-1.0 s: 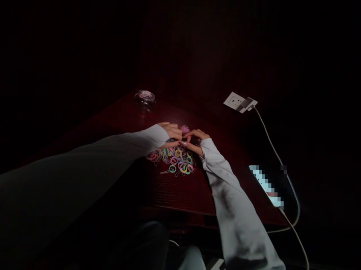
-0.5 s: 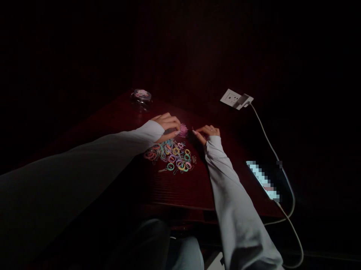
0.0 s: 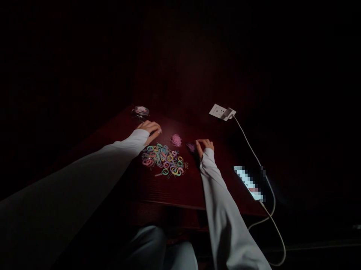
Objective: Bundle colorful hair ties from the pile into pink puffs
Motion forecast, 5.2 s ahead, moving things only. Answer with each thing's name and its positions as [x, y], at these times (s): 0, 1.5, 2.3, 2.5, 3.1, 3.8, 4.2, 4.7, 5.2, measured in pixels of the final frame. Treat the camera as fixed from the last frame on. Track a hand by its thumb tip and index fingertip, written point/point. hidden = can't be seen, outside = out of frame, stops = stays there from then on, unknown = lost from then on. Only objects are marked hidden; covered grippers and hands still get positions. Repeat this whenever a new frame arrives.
small purple hair tie: hidden hidden [145, 155] [161, 145] [192, 141] hidden hidden hidden hidden
left hand: [159, 130]/[161, 134] [164, 127]/[167, 133] [164, 124]/[162, 134] [164, 125]/[162, 135] [165, 127]/[161, 138] stops
right hand: [194, 142]/[193, 143] [159, 147]/[157, 146] [146, 155]/[143, 153] [161, 144]/[159, 144] [193, 138]/[193, 140] [185, 138]/[183, 137] [152, 160]/[148, 156] [158, 154]/[161, 159] [157, 160]/[156, 158]

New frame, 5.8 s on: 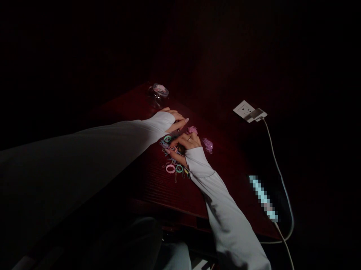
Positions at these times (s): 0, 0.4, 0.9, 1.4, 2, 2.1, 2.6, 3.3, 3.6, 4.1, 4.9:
small pink hair tie: hidden hidden [178, 143] [188, 137] [188, 137] [188, 137] [189, 136] [191, 134] [191, 132] [192, 132] [205, 130]
left hand: [187, 119]/[177, 129] [187, 120]/[177, 130] [187, 123]/[178, 132] [192, 133]/[186, 139] [188, 134]/[183, 140] [190, 135]/[183, 141] [191, 134]/[182, 140] [191, 133]/[184, 140] [192, 135]/[187, 140] [193, 131]/[189, 139] [189, 130]/[181, 136]
right hand: [167, 149]/[168, 147] [169, 146]/[169, 147] [177, 142]/[176, 144] [187, 139]/[187, 140] [188, 138]/[187, 138] [188, 138]/[186, 138] [188, 138]/[186, 137] [189, 136]/[188, 142] [190, 132]/[186, 141] [191, 133]/[188, 142] [209, 128]/[206, 133]

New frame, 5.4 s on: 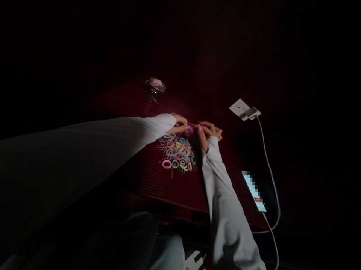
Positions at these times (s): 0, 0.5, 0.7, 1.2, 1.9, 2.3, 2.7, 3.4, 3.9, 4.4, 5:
small pink hair tie: hidden hidden hidden hidden hidden hidden [166, 157] [194, 132] [194, 133] hidden hidden
left hand: [188, 128]/[179, 133] [188, 129]/[181, 133] [187, 129]/[180, 133] [187, 129]/[179, 133] [186, 123]/[181, 127] [183, 123]/[180, 126] [182, 123]/[179, 126] [183, 124]/[179, 126] [182, 125]/[179, 126] stops
right hand: [198, 125]/[193, 127] [189, 130]/[186, 132] [190, 130]/[187, 130] [189, 129]/[186, 129] [195, 129]/[193, 131] [168, 153]/[169, 151] [163, 159]/[163, 156] [196, 131]/[194, 130] [196, 133]/[194, 134] [198, 128]/[195, 132] [167, 151]/[165, 147]

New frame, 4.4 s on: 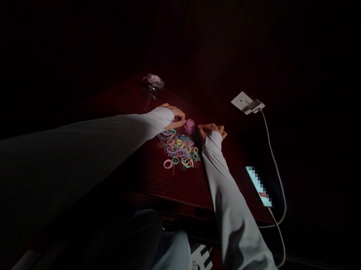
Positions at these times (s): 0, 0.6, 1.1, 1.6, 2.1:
right hand: [199, 123]/[196, 128] [168, 148]/[166, 144] [169, 142]/[168, 142] stops

